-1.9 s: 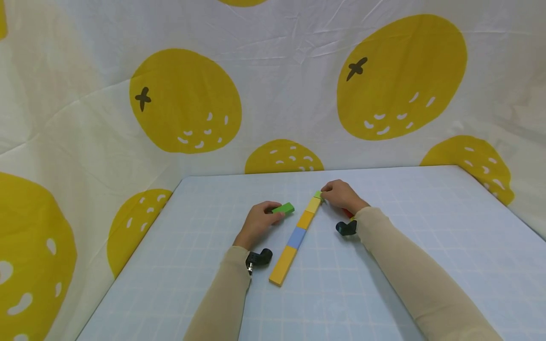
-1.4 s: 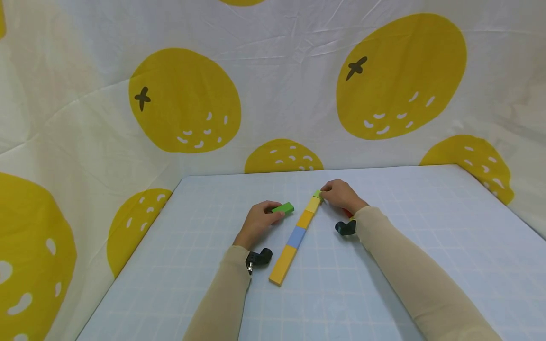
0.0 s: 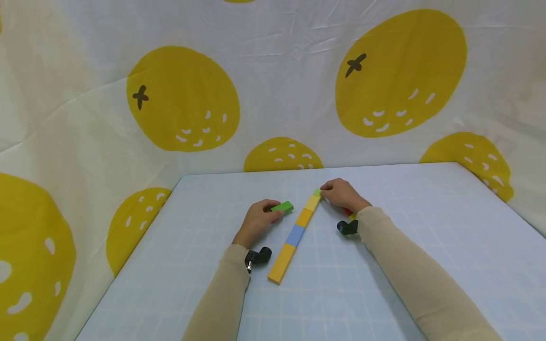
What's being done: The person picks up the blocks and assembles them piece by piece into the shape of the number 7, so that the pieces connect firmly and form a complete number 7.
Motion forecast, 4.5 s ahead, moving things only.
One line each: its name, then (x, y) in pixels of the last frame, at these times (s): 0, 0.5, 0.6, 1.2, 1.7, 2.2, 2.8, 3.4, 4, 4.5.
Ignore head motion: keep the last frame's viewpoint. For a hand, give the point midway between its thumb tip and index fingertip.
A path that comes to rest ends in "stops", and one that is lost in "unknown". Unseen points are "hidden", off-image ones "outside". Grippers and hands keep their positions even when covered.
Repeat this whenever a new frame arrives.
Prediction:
right hand: (321, 192) (321, 192) (321, 192) (322, 192) (323, 190) (322, 190) (331, 179) (351, 187) (360, 201) (356, 211)

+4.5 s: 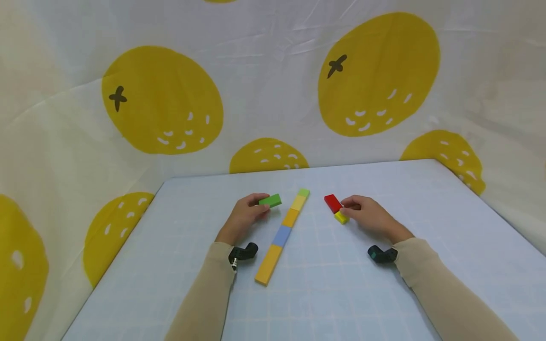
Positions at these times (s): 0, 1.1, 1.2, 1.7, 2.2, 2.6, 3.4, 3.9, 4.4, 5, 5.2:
green rectangular block: (270, 201) (280, 189) (281, 189) (283, 189) (285, 189) (286, 187) (291, 185) (292, 185) stops
left hand: (268, 203) (276, 189) (278, 188) (279, 189) (281, 188) (282, 186) (285, 187) stops

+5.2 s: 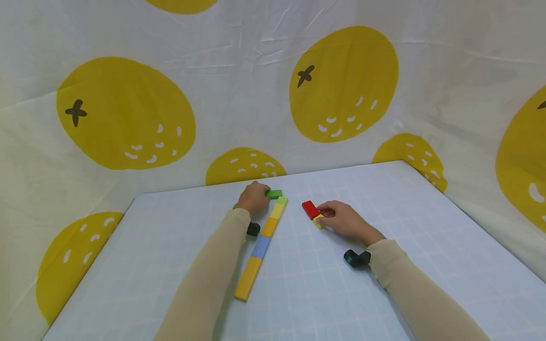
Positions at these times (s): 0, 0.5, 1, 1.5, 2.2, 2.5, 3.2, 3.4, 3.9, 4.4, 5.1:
left hand: (267, 195) (268, 195) (269, 195) (270, 194) (271, 194) (271, 195) (268, 195) (268, 196) (258, 209) (246, 215) (242, 220)

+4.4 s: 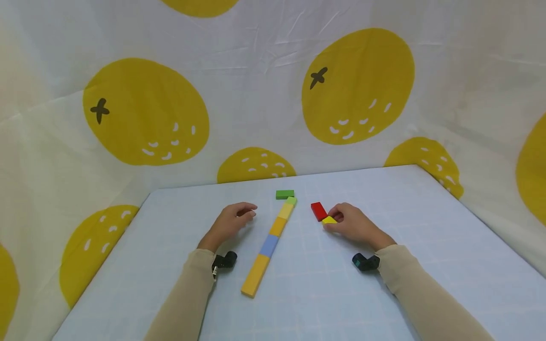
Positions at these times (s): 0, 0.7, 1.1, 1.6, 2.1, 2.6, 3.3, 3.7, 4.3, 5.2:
small bright yellow block: (329, 221) (331, 220) (330, 217) (331, 216) (330, 210) (325, 205) (318, 198) (313, 192) (302, 186) (291, 187)
left hand: (254, 213) (251, 218) (247, 219) (244, 218) (242, 218) (239, 221) (242, 225) stops
right hand: (328, 223) (329, 221) (330, 219) (331, 215) (332, 207) (325, 202) (319, 195) (313, 188) (301, 184) (292, 186)

